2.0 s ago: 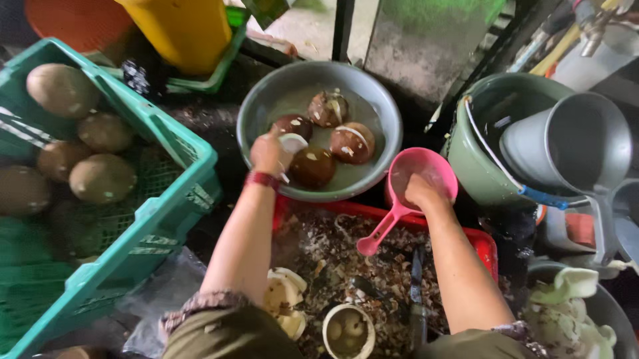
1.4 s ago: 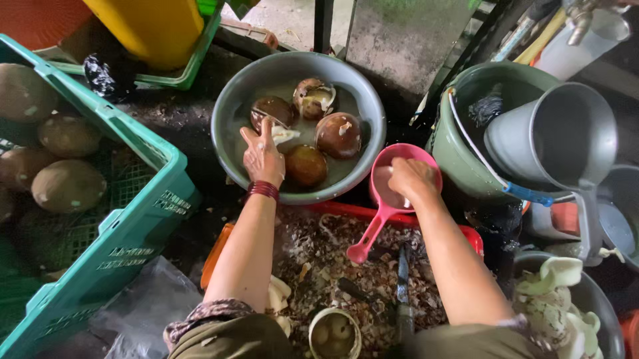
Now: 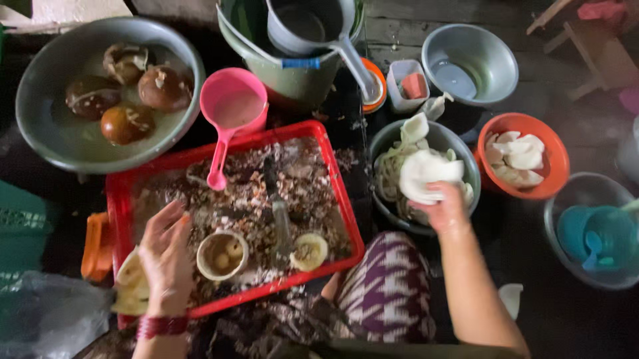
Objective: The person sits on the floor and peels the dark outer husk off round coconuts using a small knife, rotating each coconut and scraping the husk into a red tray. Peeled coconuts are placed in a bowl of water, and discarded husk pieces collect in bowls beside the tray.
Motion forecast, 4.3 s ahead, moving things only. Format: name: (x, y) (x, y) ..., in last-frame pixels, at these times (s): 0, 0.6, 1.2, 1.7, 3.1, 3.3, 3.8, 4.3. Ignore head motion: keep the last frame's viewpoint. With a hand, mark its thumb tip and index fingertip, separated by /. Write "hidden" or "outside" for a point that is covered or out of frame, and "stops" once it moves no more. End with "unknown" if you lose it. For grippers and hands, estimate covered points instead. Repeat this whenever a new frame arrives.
round orange-brown coconut: (126, 124) (126, 124) (126, 124) (112, 112) (65, 63) (81, 65) (129, 155) (212, 251)
large knife with grey handle: (278, 207) (278, 207) (278, 207) (278, 207) (278, 207) (278, 207) (278, 207) (304, 191)
white coconut flesh piece: (429, 176) (456, 157) hidden hidden hidden hidden (408, 185) (408, 185)
left hand: (186, 219)/(174, 204) (175, 211)/(161, 199) (152, 206)/(139, 193) (148, 199)/(138, 186) (113, 95)/(15, 40) (124, 99)/(31, 42) (112, 157)/(115, 139) (240, 272)/(180, 234)
right hand: (432, 181)/(430, 162) (430, 142)/(439, 139) (159, 127)/(148, 118) (93, 119)/(115, 79) (84, 1)/(65, 30) (99, 1)/(74, 33) (296, 166)/(295, 167) (305, 189)/(295, 184)

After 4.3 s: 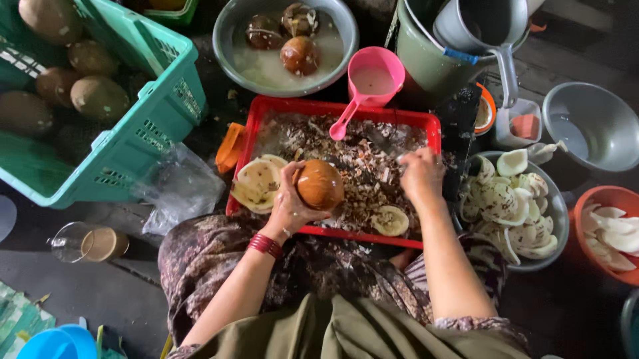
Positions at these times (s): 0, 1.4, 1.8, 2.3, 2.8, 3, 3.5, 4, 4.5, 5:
small black-handled peeling knife: hidden (353, 166) (349, 167) (344, 167) (339, 165) (316, 174) (338, 156) (355, 160) (318, 173) (342, 160)
large knife with grey handle: (405, 170) (394, 155) stops
left hand: (331, 213)/(299, 162) (331, 215)/(308, 163) (324, 218)/(308, 165) (331, 220)/(310, 169) (337, 216)/(311, 160) (337, 201)/(320, 157) (337, 212)/(323, 164) (344, 212)/(325, 158) (341, 193)/(327, 158) (339, 207)/(326, 166)
right hand: (401, 171)/(395, 163) (355, 172)/(349, 173) (357, 173)/(351, 180) (352, 178)/(342, 179) (342, 178)/(334, 180) (333, 178)/(333, 181) (339, 171)/(337, 161) (353, 172)/(348, 170) (335, 181)/(335, 170) (340, 169)/(340, 169)

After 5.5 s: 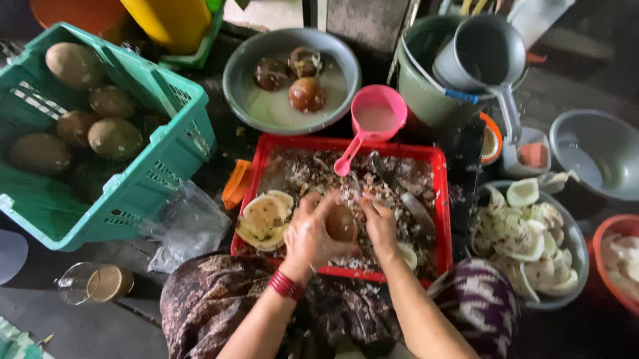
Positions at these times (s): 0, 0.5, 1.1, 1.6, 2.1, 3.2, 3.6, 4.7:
small black-handled peeling knife: (360, 200) (325, 214) (352, 205) (347, 200) (348, 200) (342, 202) stops
left hand: (350, 252)/(336, 195) (350, 230)/(341, 197) (347, 243)/(339, 199) (343, 240)/(336, 200) (343, 241)/(324, 191) (346, 232)/(328, 194) (346, 246)/(330, 198) (341, 239)/(330, 193)
right hand: (358, 203)/(354, 200) (347, 213)/(346, 204) (360, 202)/(347, 203) (343, 207)/(341, 201) (349, 222)/(344, 212) (345, 205)/(343, 205) (341, 205)/(341, 204) (340, 210)/(343, 199)

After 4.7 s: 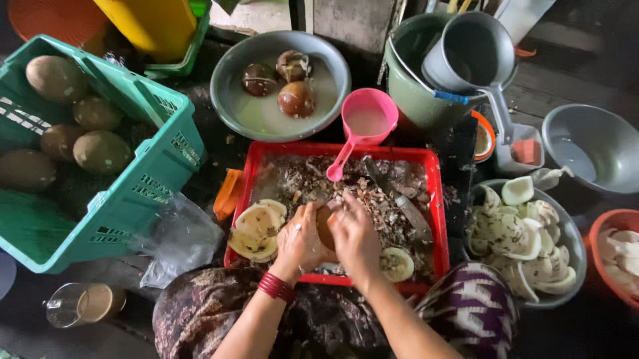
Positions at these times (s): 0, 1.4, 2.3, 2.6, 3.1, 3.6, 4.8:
small black-handled peeling knife: (335, 204) (301, 228) (340, 207) (312, 232) (345, 200) (343, 205) (342, 211)
left hand: (338, 246)/(325, 200) (335, 234)/(321, 200) (339, 255)/(322, 207) (341, 246)/(324, 203) (342, 254)/(331, 206) stops
right hand: (336, 217)/(338, 205) (317, 228)/(319, 214) (340, 211)/(332, 208) (332, 229)/(331, 220) (347, 214)/(338, 213) stops

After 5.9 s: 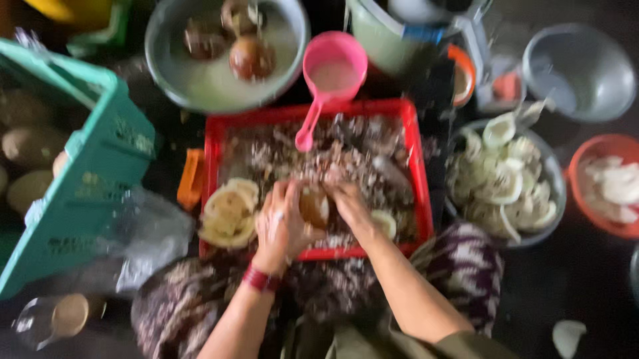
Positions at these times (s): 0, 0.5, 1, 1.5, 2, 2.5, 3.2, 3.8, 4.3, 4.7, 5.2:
round orange-brown coconut: (310, 208) (311, 207) (309, 202) (298, 212) (299, 200) (303, 198) (304, 198) (293, 205) (293, 203) (294, 205) (298, 200)
small black-handled peeling knife: (326, 186) (326, 176) (323, 179) (293, 194) (291, 194) (314, 181) (316, 165) (282, 195) (290, 191) (282, 194) (313, 181)
left hand: (322, 230)/(303, 183) (320, 233)/(308, 179) (319, 222)/(307, 181) (322, 212)/(305, 175) (319, 216)/(291, 173) (320, 215)/(298, 174) (318, 223)/(295, 176) (314, 207)/(299, 172) (312, 216)/(288, 167) (310, 203)/(298, 171) (316, 221)/(293, 168)
right hand: (320, 190)/(316, 187) (333, 182)/(326, 182) (315, 189)/(315, 188) (310, 201)/(313, 190) (319, 199)/(319, 190) (314, 195)/(313, 187) (312, 180)/(302, 178) (304, 203)/(304, 190) (311, 198)/(312, 196) (311, 195)/(311, 187) (320, 186)/(316, 180)

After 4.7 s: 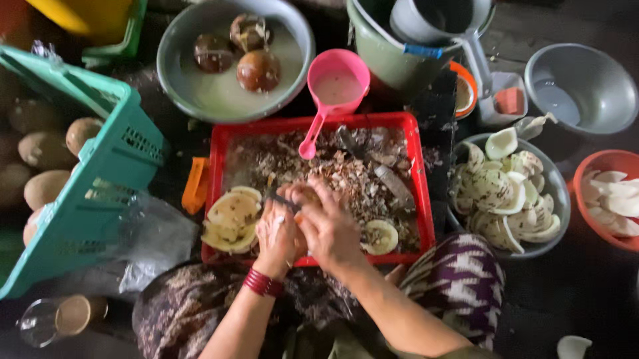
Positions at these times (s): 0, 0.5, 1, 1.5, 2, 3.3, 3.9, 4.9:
round orange-brown coconut: (298, 214) (302, 210) (302, 212) (312, 210) (305, 214) (302, 218) (303, 211) (307, 216)
small black-handled peeling knife: (286, 202) (317, 190) (307, 193) (318, 177) (314, 172) (296, 193) (316, 188) (327, 178)
left hand: (313, 212)/(303, 180) (319, 231)/(297, 177) (316, 220)/(301, 183) (326, 234)/(306, 186) (320, 231)/(305, 192) (325, 236)/(302, 190) (320, 223)/(297, 184) (320, 239)/(305, 190)
right hand: (315, 204)/(314, 197) (324, 195)/(320, 190) (318, 198)/(317, 189) (322, 192)/(314, 191) (316, 195)/(313, 196) (315, 189)/(314, 176) (320, 199)/(318, 195) (333, 182)/(326, 179)

